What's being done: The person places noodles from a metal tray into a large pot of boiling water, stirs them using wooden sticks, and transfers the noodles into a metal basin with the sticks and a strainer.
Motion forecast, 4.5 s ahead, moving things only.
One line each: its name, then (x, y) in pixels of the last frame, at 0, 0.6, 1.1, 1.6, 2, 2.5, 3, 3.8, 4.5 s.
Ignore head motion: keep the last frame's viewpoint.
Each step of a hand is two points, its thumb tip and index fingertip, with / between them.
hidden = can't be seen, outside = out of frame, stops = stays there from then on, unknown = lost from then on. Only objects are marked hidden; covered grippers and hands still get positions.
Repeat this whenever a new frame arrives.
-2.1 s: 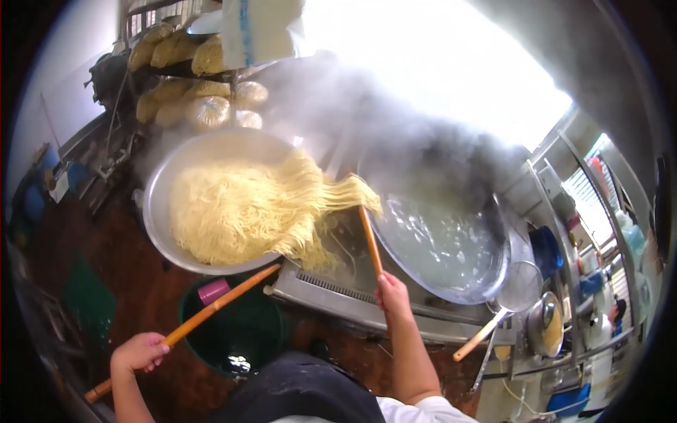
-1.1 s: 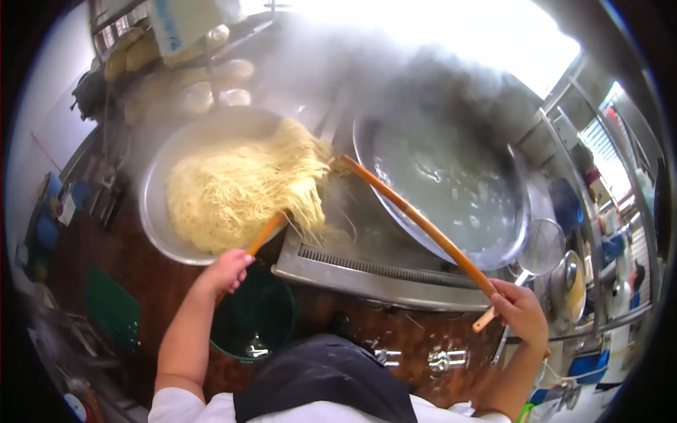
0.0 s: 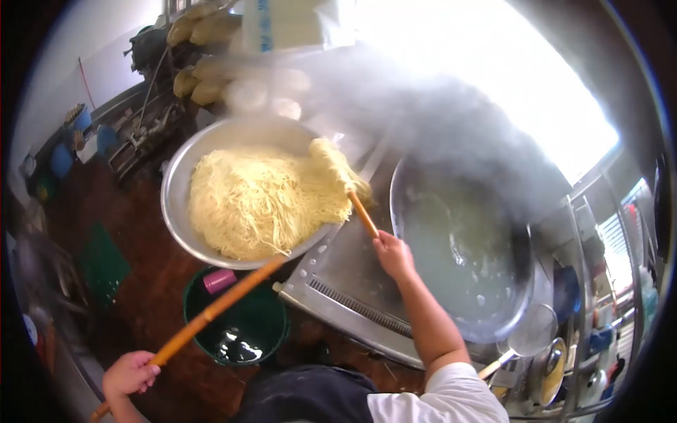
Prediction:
long wooden stick: (193, 328) (221, 331) (180, 328) (183, 238) (169, 285) (172, 277) (298, 261) outside (511, 377)
long wooden stick: (362, 214) (368, 241) (420, 292) (439, 324) (415, 305) (392, 318) (403, 353) outside (514, 378)
mesh strainer with wooden handle: (514, 350) (514, 350) (514, 350) (514, 350) (514, 350) (514, 350) (514, 350) (523, 373) (518, 355)
left hand: (155, 370)/(158, 370) (195, 360)/(199, 360) (162, 352)/(167, 351) (164, 264)/(165, 260) (147, 310)/(148, 309) (144, 316)/(147, 311) (284, 311)/(288, 304) (460, 419)/(466, 404) (456, 390)/(464, 374)
right hand: (376, 241)/(377, 233) (375, 256)/(377, 247) (465, 317)/(462, 299) (466, 358)/(468, 345) (438, 351)/(440, 338) (398, 334)/(401, 324) (386, 400)/(385, 395) outside (497, 409)/(511, 399)

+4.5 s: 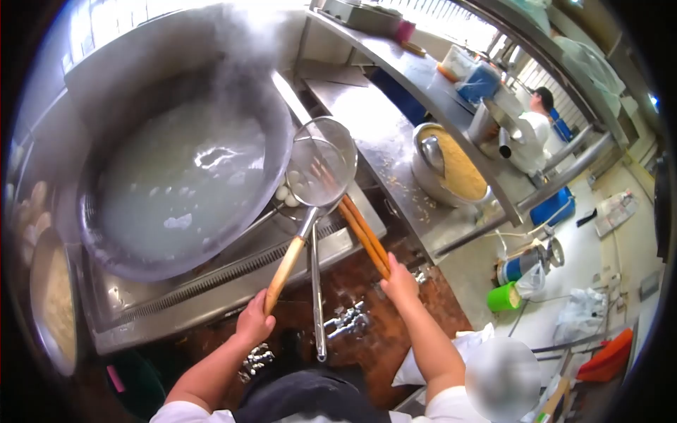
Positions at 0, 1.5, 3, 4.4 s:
long wooden stick: (359, 233) (357, 250) stops
long wooden stick: (366, 229) (365, 246) stops
mesh strainer with wooden handle: (313, 211) (319, 213) (299, 217) (299, 217)
all-metal mesh strainer: (314, 238) (350, 190) (430, 207) (197, 154)
left hand: (270, 317)/(263, 291) (282, 332)/(279, 308) (210, 365)/(195, 353) (85, 350)/(91, 354)
right hand: (384, 282)/(392, 255) (357, 277)/(362, 275) (397, 273)/(403, 262) (214, 201)/(221, 195)

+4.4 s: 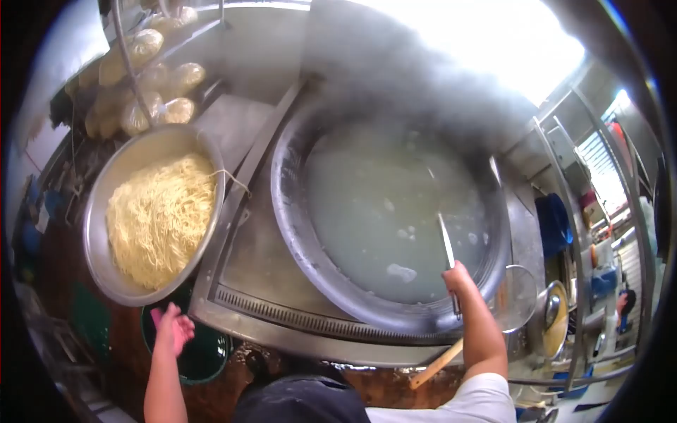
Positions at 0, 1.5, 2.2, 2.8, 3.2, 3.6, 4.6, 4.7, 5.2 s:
all-metal mesh strainer: (440, 215) (418, 200) (425, 252) (298, 252) (180, 261) (162, 270) (468, 203) (444, 192) (366, 210)
left hand: (173, 307)/(178, 312) (184, 366)/(185, 368) (210, 364)/(211, 367) (189, 370)/(191, 374) (191, 390)/(194, 394) (189, 386)/(192, 388) (196, 361)/(196, 362) (201, 368)/(200, 370) (198, 371)/(199, 374)
right hand: (443, 275)/(448, 271) (414, 313)/(425, 309) (430, 310)/(435, 312) (326, 362)/(326, 359) (245, 381)/(256, 370) (236, 379)/(246, 369) (463, 255)/(466, 251) (441, 247)/(444, 242) (376, 278)/(374, 275)

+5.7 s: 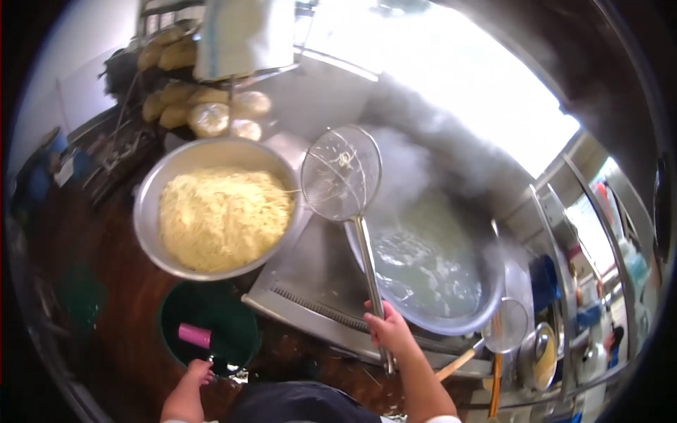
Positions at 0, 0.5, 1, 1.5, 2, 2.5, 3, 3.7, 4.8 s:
all-metal mesh strainer: (358, 219) (272, 246) (404, 224) (478, 256) (412, 246) (373, 239) (272, 257) (438, 241) (402, 252)
left hand: (211, 363)/(211, 368) (200, 370)/(200, 375) (215, 351)/(212, 352) (225, 350)/(223, 353) (222, 364)/(220, 366) (211, 357)/(210, 361) (204, 370)/(204, 374) (222, 345)/(219, 348) (219, 350)/(216, 353)
right hand: (365, 318)/(366, 307) (311, 349)/(320, 340) (405, 315)/(411, 311) (466, 294)/(470, 295) (415, 296)/(415, 298) (378, 331)/(377, 326) (319, 357)/(326, 347) (434, 324)/(440, 318) (415, 308)/(408, 309)

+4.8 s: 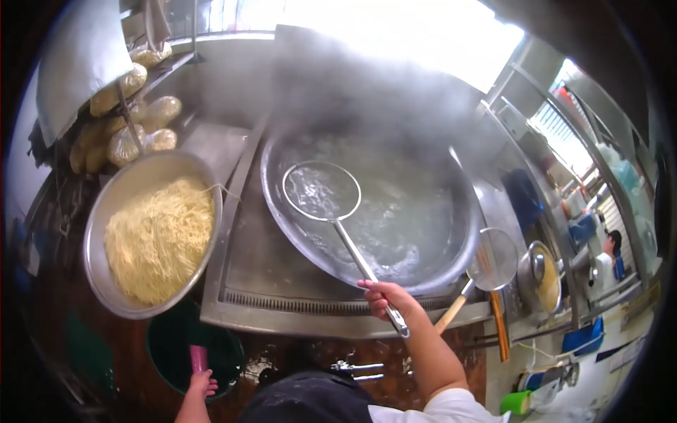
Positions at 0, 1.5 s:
all-metal mesh strainer: (335, 221) (290, 249)
left hand: (209, 372)/(209, 375) (211, 389)/(214, 393)
right hand: (369, 282)/(362, 285) (331, 363)/(332, 353)

